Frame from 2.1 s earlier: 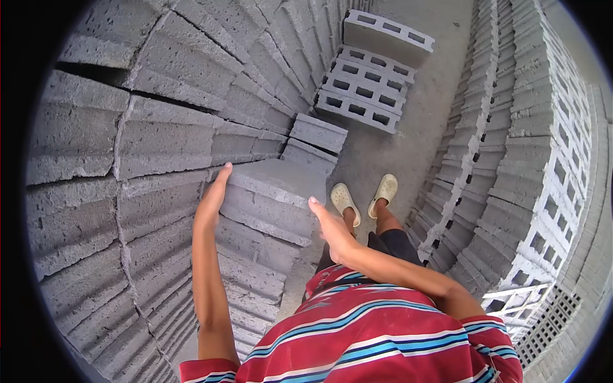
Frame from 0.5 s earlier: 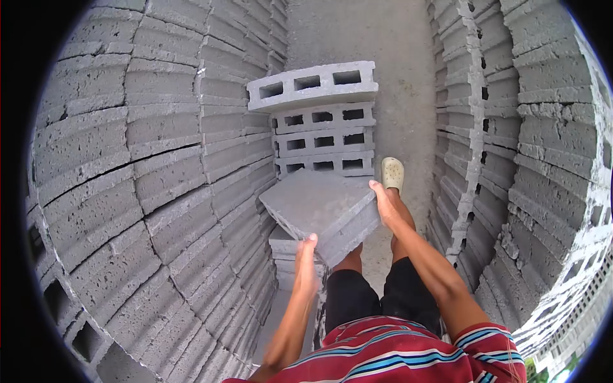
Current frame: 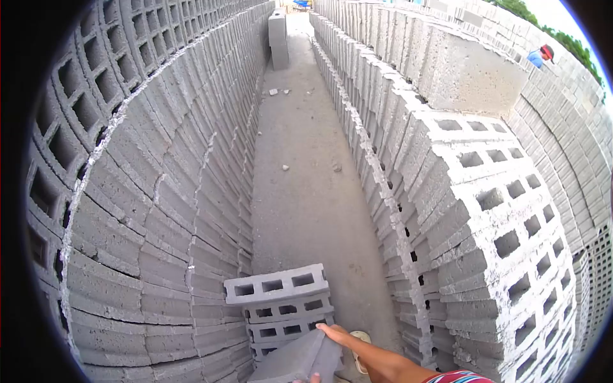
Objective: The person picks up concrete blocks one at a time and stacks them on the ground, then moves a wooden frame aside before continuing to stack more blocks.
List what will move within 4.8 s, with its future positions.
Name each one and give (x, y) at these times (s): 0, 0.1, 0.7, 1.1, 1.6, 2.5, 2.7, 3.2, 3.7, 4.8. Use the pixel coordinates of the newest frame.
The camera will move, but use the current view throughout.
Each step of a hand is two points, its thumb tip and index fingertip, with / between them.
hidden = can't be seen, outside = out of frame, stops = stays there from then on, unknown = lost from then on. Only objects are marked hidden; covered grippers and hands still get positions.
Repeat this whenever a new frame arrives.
gray hollow concrete block: (302, 362) (301, 354) (297, 346) (305, 344) (308, 343) (282, 317) (280, 313) stops
left hand: (317, 373)/(305, 373) (316, 363)/(305, 364) (341, 322)/(333, 328) (352, 325)/(342, 324) (302, 350)/(291, 357) (271, 322)/(263, 326) (268, 317)/(260, 321) (268, 314)/(259, 316) (258, 354)/(252, 352) unknown
right hand: (319, 324)/(323, 334) (314, 319)/(324, 317) (331, 319)/(344, 311) (343, 321)/(345, 311) (344, 327)/(356, 320) (323, 313)/(335, 313) (317, 308)/(329, 308) (316, 304)/(327, 305) (326, 310)/(342, 309) unknown

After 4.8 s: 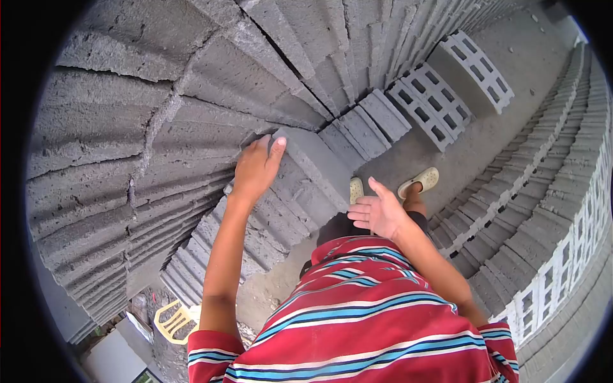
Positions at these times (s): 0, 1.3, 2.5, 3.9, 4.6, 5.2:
gray hollow concrete block: (308, 172) (385, 157) (467, 97) (465, 125) (472, 121) (465, 103)
left hand: (281, 141)/(267, 140) (378, 83)/(359, 107) (492, 83)/(481, 87) (475, 111)/(468, 101) (481, 111)/(473, 106) (468, 92)/(461, 87)
right hand: (371, 178)/(357, 202) (495, 159)/(464, 194) (501, 112)/(489, 113) (496, 137)/(489, 138) (501, 139)/(501, 148) (494, 129)/(494, 137)

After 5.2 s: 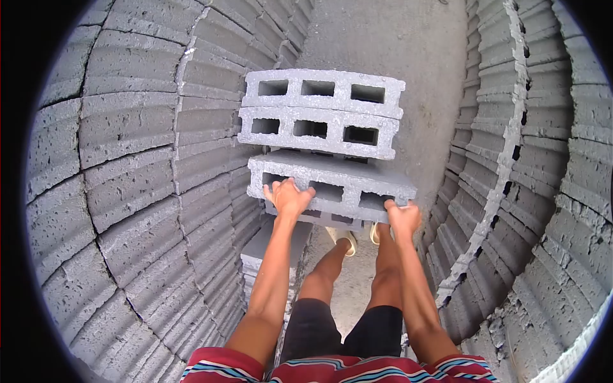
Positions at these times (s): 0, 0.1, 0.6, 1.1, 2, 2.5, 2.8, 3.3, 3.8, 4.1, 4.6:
gray hollow concrete block: (330, 185) (322, 182) (314, 172) (313, 168) stops
left hand: (311, 191)/(298, 193) (301, 186)/(288, 187) (293, 172)/(281, 174) (294, 169)/(281, 170) outside outside outside outside outside outside outside/(216, 372)
right hand: (390, 203)/(401, 206) (381, 198)/(393, 201) (369, 182)/(381, 184) (368, 175)/(381, 180) (357, 287)/(361, 288) (301, 354)/(305, 348) outside outside outside outside outside

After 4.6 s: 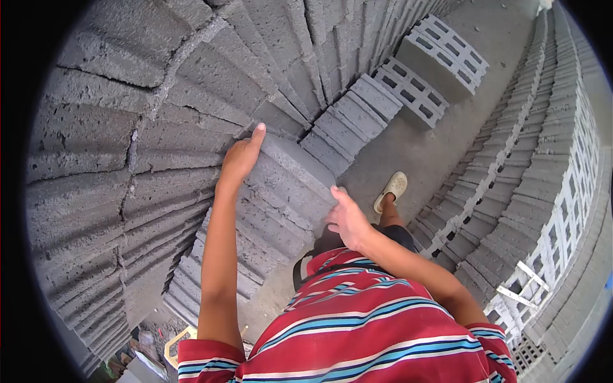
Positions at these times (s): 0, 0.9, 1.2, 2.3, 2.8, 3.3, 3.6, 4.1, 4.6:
gray hollow concrete block: (292, 177) (361, 130) (429, 112) (419, 95) (423, 102) (416, 113) (418, 114) (432, 114) (430, 111)
left hand: (264, 128)/(251, 143) (373, 63)/(378, 97) (458, 66)/(455, 84) (473, 76)/(460, 79) (484, 105)/(468, 102) (487, 115)/(474, 109) (485, 109)/(472, 106) (448, 85)/(438, 78) (442, 83)/(436, 80)
right hand: (335, 189)/(331, 201) (485, 98)/(457, 129) (526, 89)/(507, 115) (470, 101)/(461, 103) (477, 104)/(468, 105) (466, 116)/(458, 117) (467, 115)/(458, 117) (489, 116)/(477, 118) (472, 118)/(473, 122)

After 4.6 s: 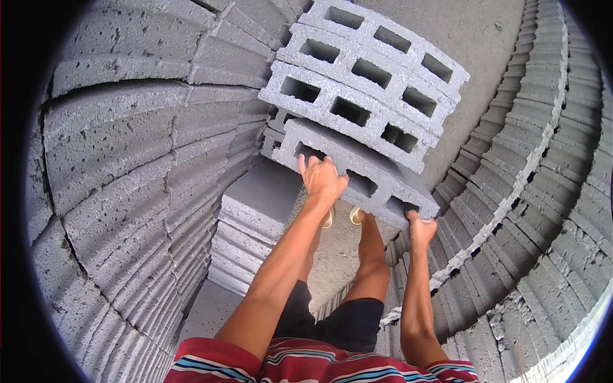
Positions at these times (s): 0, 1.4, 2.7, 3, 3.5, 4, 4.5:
gray hollow concrete block: (356, 175) (330, 156) (332, 153) (326, 150) (328, 148) stops
left hand: (344, 175)/(331, 173) (315, 156)/(292, 139) (296, 144)/(293, 144) (290, 138)/(289, 138) (290, 133)/(290, 150) (332, 266)/(356, 255) (233, 213)/(218, 207)
right hand: (412, 212)/(416, 215) (384, 187)/(400, 189) (386, 186)/(391, 182) (382, 182)/(386, 181) (382, 180)/(392, 180) (349, 268)/(350, 245) (295, 243)/(299, 237)

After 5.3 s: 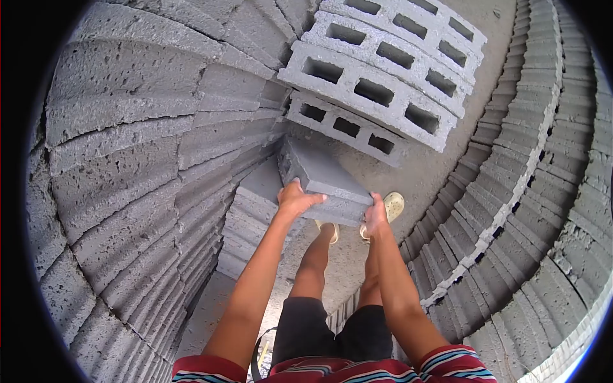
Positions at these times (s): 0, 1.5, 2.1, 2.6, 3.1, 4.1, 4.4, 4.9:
gray hollow concrete block: (326, 182) (365, 186) (350, 179) (331, 156) stops
gray hollow concrete block: (259, 194) (259, 194) (259, 194) (259, 194) (259, 194) (274, 199) (299, 213) (333, 211)
left hand: (324, 197)/(303, 187) (363, 197)/(347, 186) (341, 178)/(329, 176) (323, 151)/(311, 148) (326, 148)/(311, 141) (241, 187)/(235, 193) (278, 217)/(270, 207) (366, 234)/(361, 232)
right hand: (374, 191)/(364, 197) (405, 203)/(411, 202) (393, 200)/(403, 201) (372, 174)/(381, 176) (370, 171)/(378, 173) (297, 217)/(307, 218) (332, 227)/(332, 225) (362, 234)/(374, 232)

